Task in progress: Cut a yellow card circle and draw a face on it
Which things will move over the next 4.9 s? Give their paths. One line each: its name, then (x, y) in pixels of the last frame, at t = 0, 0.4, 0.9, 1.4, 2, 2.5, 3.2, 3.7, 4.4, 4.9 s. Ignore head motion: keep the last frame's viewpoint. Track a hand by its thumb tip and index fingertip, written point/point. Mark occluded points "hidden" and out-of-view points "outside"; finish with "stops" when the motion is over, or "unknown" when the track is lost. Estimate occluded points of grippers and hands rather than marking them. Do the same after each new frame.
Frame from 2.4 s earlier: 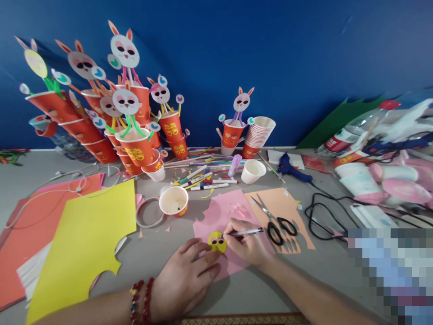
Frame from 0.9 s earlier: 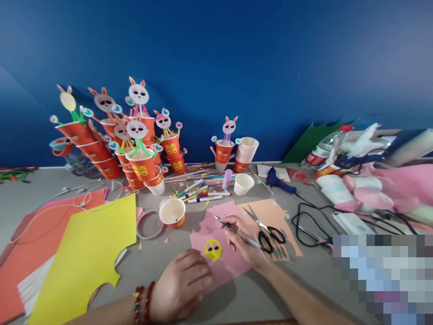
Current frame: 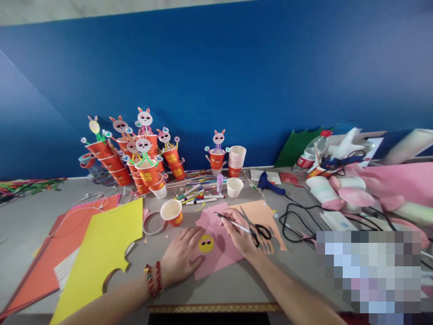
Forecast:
black and white pen: (235, 224) (233, 223) (231, 221) (230, 222) (226, 229) (225, 231) (226, 229) (228, 227) stops
left hand: (203, 253)/(206, 232) (204, 247)/(209, 229) (204, 246)/(214, 231) (203, 246)/(213, 232) (202, 244)/(213, 230) (202, 244)/(212, 229) (203, 243)/(211, 227) stops
right hand: (223, 217)/(221, 217) (223, 216)/(221, 217) (221, 215)/(219, 216) (219, 217)/(217, 216) (215, 224)/(211, 222) (216, 229)/(210, 222) (215, 227)/(212, 221) (218, 225)/(214, 218) stops

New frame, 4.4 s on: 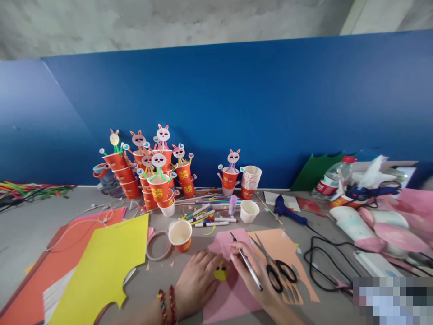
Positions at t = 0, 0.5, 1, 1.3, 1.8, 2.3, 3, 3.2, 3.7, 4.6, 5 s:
red cup bunny puppet with purple arms: (230, 177) (230, 177) (230, 177) (230, 177) (230, 177) (230, 177) (230, 177) (230, 177) (230, 171) (222, 318) outside
left hand: (217, 280)/(226, 261) (218, 280)/(227, 260) (219, 280)/(226, 258) (219, 280)/(226, 262) (220, 279)/(225, 259) (218, 281)/(225, 261) (226, 161)/(225, 156) (232, 159)/(229, 155) (228, 151)/(227, 153) (219, 257)/(210, 264) (219, 259)/(212, 263)

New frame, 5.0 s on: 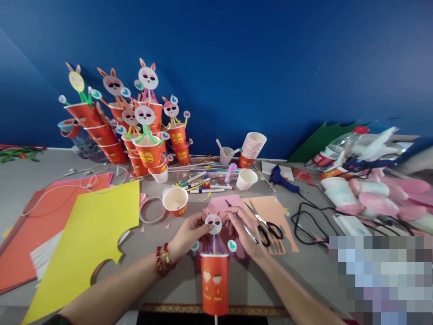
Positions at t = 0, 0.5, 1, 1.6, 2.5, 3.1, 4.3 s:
black and white pen: (242, 223) (242, 217) (240, 222) (235, 224) (235, 223) (242, 213) (236, 220)
right hand: (231, 213)/(224, 212) (225, 212)/(224, 212) (221, 218)/(219, 218) (220, 221)/(217, 222) (220, 220)/(213, 217) (222, 215)/(219, 216) (217, 220)/(214, 221)

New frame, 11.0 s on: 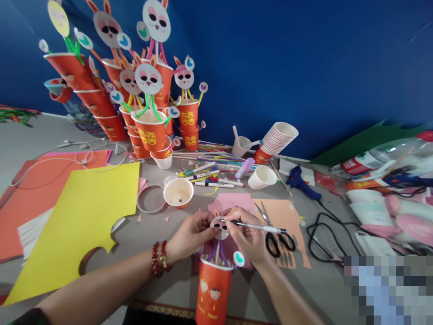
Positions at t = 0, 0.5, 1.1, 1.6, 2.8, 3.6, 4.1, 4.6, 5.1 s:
left hand: (225, 227)/(213, 230) (225, 228)/(213, 230) (225, 228)/(214, 229) (225, 228)/(213, 229) (225, 228)/(214, 230) (225, 227)/(214, 229) (225, 230)/(221, 222) stops

